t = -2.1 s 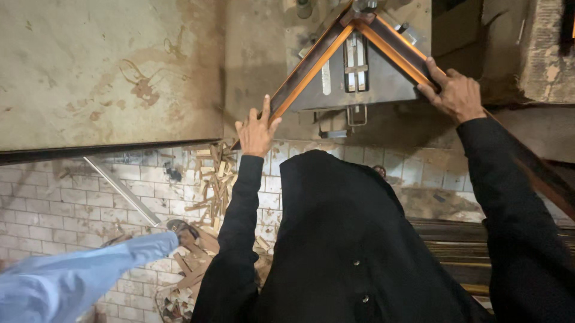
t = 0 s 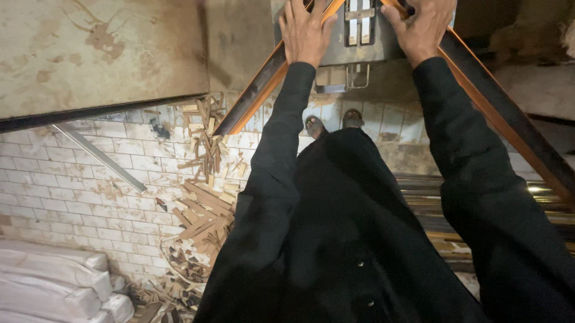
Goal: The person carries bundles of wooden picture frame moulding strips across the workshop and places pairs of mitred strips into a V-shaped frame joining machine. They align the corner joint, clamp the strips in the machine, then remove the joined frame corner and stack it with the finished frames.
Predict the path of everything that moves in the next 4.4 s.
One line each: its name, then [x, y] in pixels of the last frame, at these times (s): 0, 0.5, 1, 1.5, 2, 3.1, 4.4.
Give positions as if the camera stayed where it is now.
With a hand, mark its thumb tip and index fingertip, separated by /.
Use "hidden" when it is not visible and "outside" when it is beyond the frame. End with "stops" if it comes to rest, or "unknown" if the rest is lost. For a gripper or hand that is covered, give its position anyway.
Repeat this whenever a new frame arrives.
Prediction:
short brown and orange moulding strip: hidden [276, 67] [283, 58] [287, 49] [286, 48] [282, 33] [289, 28]
long brown and orange moulding strip: hidden hidden hidden [506, 91] [504, 94] [511, 73] [507, 80]

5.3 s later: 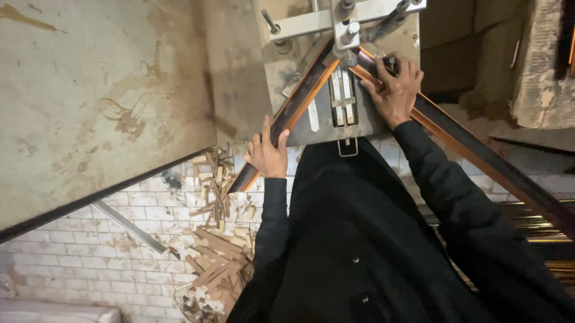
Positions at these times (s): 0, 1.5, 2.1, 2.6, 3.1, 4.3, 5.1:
short brown and orange moulding strip: [288, 117] [310, 191] [491, 237] hidden hidden hidden hidden
long brown and orange moulding strip: [472, 150] [523, 245] outside outside outside outside outside
left hand: [290, 121]/[263, 105] [412, 215]/[442, 207] [449, 206]/[476, 200] [532, 218]/[554, 196] [488, 220]/[492, 198] [484, 214]/[483, 192] [483, 211]/[481, 188]
right hand: [358, 79]/[373, 49] [510, 223]/[511, 217] outside outside outside outside outside

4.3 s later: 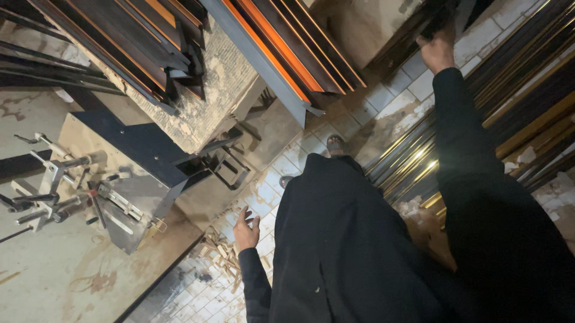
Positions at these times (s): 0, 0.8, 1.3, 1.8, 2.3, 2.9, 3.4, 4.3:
short brown and orange moulding strip: hidden hidden hidden hidden [82, 57] [97, 77] [137, 101] [150, 112]
long brown and orange moulding strip: hidden hidden hidden [282, 1] outside outside outside [282, 3]
left hand: [261, 208]/[247, 194] [261, 205]/[246, 192] [256, 200]/[240, 187] [180, 144]/[158, 135] [133, 53]/[113, 56] [145, 131]/[146, 120] [195, 164]/[188, 149] [209, 161]/[205, 148]
right hand: [405, 23]/[424, 0] [400, 19]/outside [406, 23]/[449, 9] [344, 94]/[342, 61] [331, 86]/[322, 50] [350, 83]/[355, 74] [343, 81]/[357, 74] [338, 98]/[339, 70]

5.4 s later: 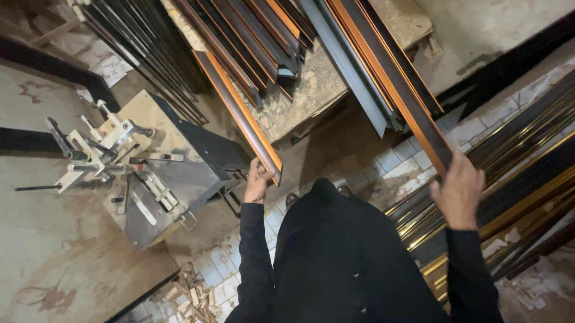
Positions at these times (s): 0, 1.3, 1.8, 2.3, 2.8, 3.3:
short brown and orange moulding strip: [241, 115] [216, 140] [218, 227] outside [150, 291] [154, 257]
long brown and orange moulding strip: [395, 76] hidden hidden hidden [307, 113] [301, 176]
left hand: [274, 167]/[265, 149] [280, 186]/[252, 182] [277, 240]/[244, 252] outside outside [173, 305]/[142, 287]
right hand: [434, 178]/[457, 147] [402, 161]/[408, 151] unknown

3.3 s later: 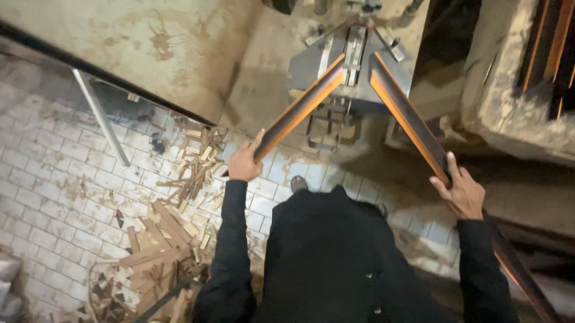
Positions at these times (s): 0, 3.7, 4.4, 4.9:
short brown and orange moulding strip: [292, 115] [292, 85] stops
long brown and orange moulding strip: [463, 193] [433, 134] [437, 140] [440, 139]
left hand: [261, 161]/[264, 125] [340, 61]/[337, 30] [339, 65]/[337, 34] [338, 68]/[335, 39]
right hand: [431, 180]/[453, 151] [363, 68]/[380, 52] [363, 67]/[380, 50] [364, 71]/[380, 57]

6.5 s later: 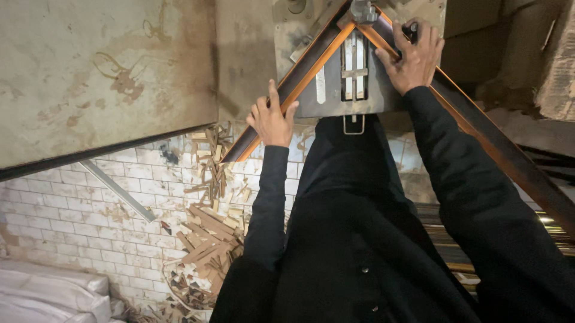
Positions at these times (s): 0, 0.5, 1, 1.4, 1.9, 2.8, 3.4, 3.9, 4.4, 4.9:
short brown and orange moulding strip: [287, 92] [290, 89] [289, 93] [291, 93] [293, 94] [361, 194] outside outside hidden hidden
long brown and orange moulding strip: [490, 133] [496, 141] [495, 144] [491, 146] [502, 152] [564, 277] outside outside outside outside
left hand: [299, 96]/[268, 73] [303, 89]/[277, 70] [304, 91]/[278, 72] [304, 94]/[279, 77] [296, 110]/[273, 79] [423, 223]/[457, 207] [544, 245]/outside outside [513, 206]/[527, 176] [509, 205]/[522, 174]
right hand: [373, 47]/[391, 12] [373, 48]/[390, 17] [373, 51]/[393, 19] [375, 56]/[393, 26] [407, 100]/[441, 58] [541, 255]/[546, 247] outside outside outside outside

